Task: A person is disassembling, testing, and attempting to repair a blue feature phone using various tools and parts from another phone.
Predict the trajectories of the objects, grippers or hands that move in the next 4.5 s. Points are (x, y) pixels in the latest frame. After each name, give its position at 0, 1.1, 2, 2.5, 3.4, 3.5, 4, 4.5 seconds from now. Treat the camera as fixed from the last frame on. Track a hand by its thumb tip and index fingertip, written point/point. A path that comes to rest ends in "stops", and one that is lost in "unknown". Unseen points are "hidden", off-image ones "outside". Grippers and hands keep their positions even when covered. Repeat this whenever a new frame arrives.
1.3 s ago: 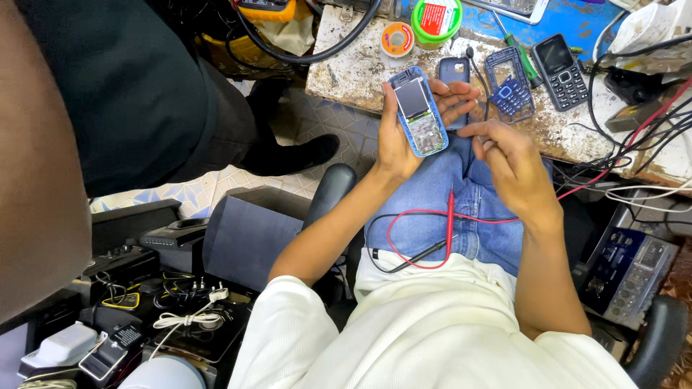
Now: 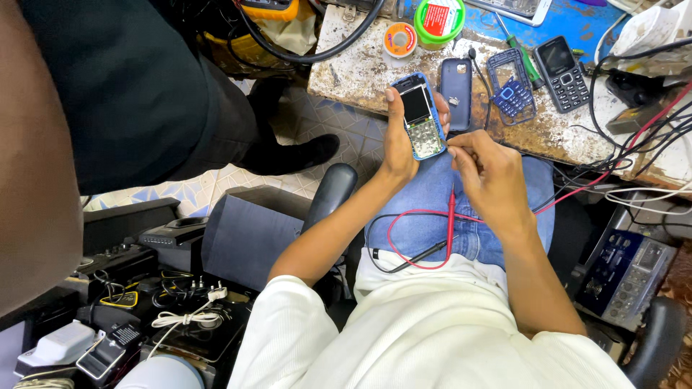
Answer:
blue feature phone with exposed circuit board: (419, 117) (427, 121) (416, 115) (488, 139) (471, 142) stops
small metal pry tool: (448, 147) (448, 157) hidden hidden (499, 130) (498, 130) hidden hidden
left hand: (386, 94)/(449, 111) (399, 87)/(451, 122) (443, 114)/(430, 93) (445, 126)/(488, 114) (470, 129)/(485, 121) (471, 131)/(484, 124) (460, 129)/(474, 129) (464, 126)/(482, 127)
right hand: (453, 147)/(448, 147) (451, 153)/(449, 145) (476, 139)/(474, 132) (537, 119)/(544, 120) (506, 134)/(508, 126) (506, 134)/(508, 125) (494, 134)/(495, 127) (497, 134)/(502, 128)

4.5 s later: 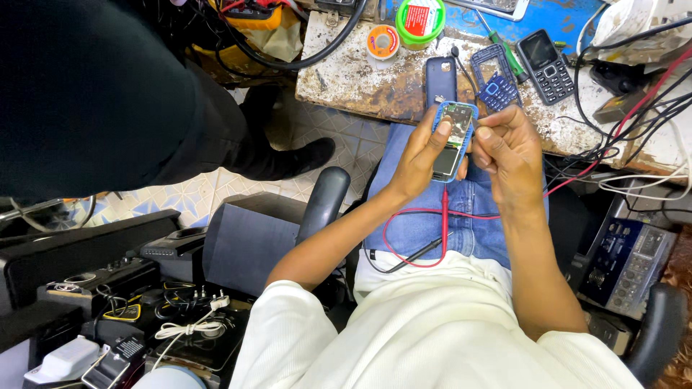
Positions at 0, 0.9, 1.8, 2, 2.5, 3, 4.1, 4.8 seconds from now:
blue feature phone with exposed circuit board: (453, 142) (451, 144) (453, 147) (454, 146) (454, 143) (457, 143) (464, 156) (464, 157)
small metal pry tool: hidden hidden (482, 128) (482, 128) (486, 126) (492, 128) (504, 143) hidden
left hand: (446, 123)/(464, 123) (445, 130)/(459, 128) (439, 124)/(471, 124) (442, 124)/(471, 125) (449, 124)/(456, 120) (452, 128)/(455, 127) (464, 140)/(471, 145) (468, 142)/(474, 146)
right hand: (480, 129)/(485, 123) (477, 127)/(478, 120) (490, 126)/(489, 119) (491, 126)/(493, 119) (492, 125)/(494, 116) (499, 126)/(498, 122) (513, 135)/(506, 133) (508, 135)/(499, 135)

